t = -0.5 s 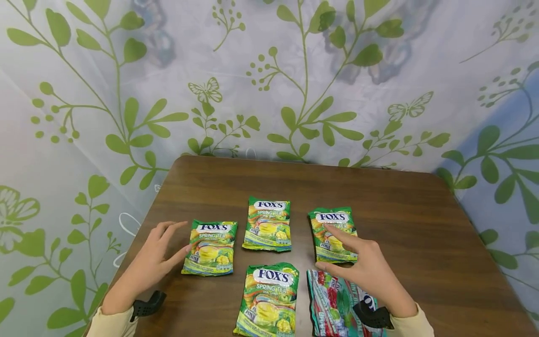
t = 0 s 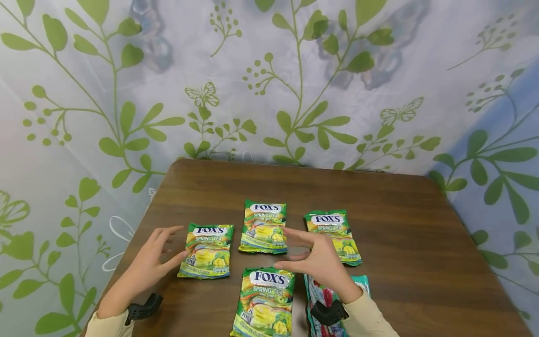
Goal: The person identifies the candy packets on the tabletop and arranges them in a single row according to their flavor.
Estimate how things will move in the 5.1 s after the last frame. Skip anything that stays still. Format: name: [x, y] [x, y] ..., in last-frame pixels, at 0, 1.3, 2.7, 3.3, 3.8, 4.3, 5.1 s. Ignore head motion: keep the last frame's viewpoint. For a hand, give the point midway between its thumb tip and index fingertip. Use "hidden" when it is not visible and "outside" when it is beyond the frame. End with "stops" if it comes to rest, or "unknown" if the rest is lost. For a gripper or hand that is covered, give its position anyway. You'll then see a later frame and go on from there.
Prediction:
green Fox's Spring Tea candy packet: [206, 251] [206, 251] [206, 237] [200, 211] [197, 196] [192, 187] [192, 190]
left hand: [189, 241] [198, 246] [198, 234] [193, 209] [190, 193] [183, 183] [184, 186]
right hand: [283, 246] [223, 250] [218, 236] [213, 213] [208, 198] [207, 190] [208, 192]

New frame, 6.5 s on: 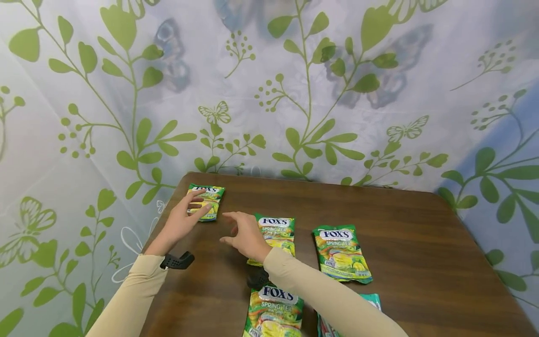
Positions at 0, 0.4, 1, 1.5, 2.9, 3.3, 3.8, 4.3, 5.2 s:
green Fox's Spring Tea candy packet: [275, 240] [275, 240] [275, 240] [275, 240] [272, 241] [273, 241] [272, 240] [271, 240] [256, 219]
left hand: [211, 198] [220, 210] [231, 226] [243, 235] [259, 235] [265, 238] [266, 239] [264, 237] [249, 216]
right hand: [224, 227] [232, 246] [244, 264] [264, 257] [290, 237] [290, 238] [289, 239] [287, 238] [272, 219]

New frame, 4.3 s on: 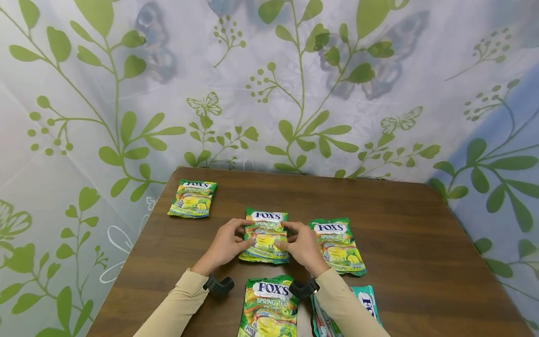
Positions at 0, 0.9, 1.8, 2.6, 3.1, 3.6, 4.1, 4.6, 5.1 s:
green Fox's Spring Tea candy packet: [264, 236] [249, 215] [239, 203] stops
left hand: [257, 233] [241, 212] [231, 199] [229, 198] [230, 198] [230, 199] [232, 199] [235, 203] [241, 211]
right hand: [281, 234] [265, 214] [253, 202] [252, 200] [252, 200] [252, 200] [252, 202] [253, 201] [248, 208]

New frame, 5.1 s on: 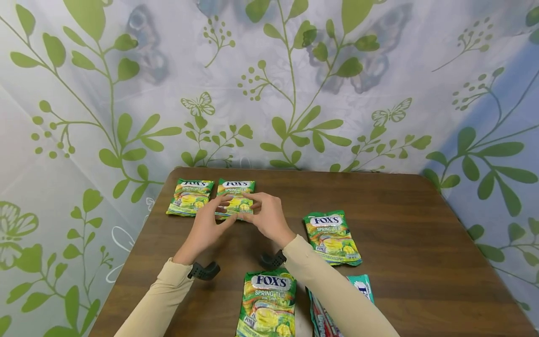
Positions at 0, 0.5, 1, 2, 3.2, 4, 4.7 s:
left hand: [237, 208] [243, 221] [255, 234] [289, 250] [316, 248] [321, 244] [323, 243]
right hand: [243, 205] [252, 221] [262, 237] [299, 239] [343, 226] [347, 229] [346, 232]

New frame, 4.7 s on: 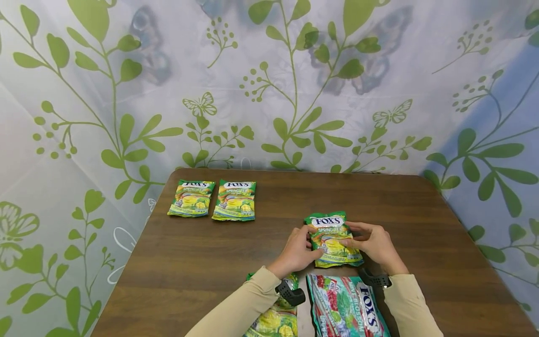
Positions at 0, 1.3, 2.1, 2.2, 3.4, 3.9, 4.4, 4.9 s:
green Fox's Spring Tea candy packet: [332, 240] [331, 240] [329, 243] [329, 243] [308, 232] [299, 222] [291, 212] [286, 205]
left hand: [324, 243] [324, 242] [322, 243] [321, 243] [301, 230] [292, 221] [284, 210] [279, 204]
right hand: [348, 233] [345, 235] [344, 237] [343, 238] [324, 227] [314, 219] [306, 209] [300, 203]

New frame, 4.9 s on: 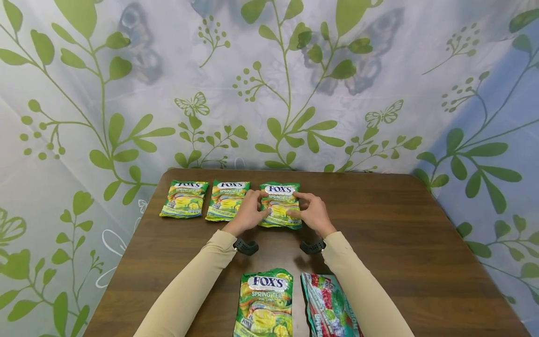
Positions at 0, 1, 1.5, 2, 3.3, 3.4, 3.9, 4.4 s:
left hand: [273, 204] [269, 196] [269, 198] [269, 198] [276, 200] [276, 201] [273, 213] [273, 231]
right hand: [294, 202] [288, 197] [289, 198] [289, 198] [292, 200] [291, 202] [286, 218] [285, 234]

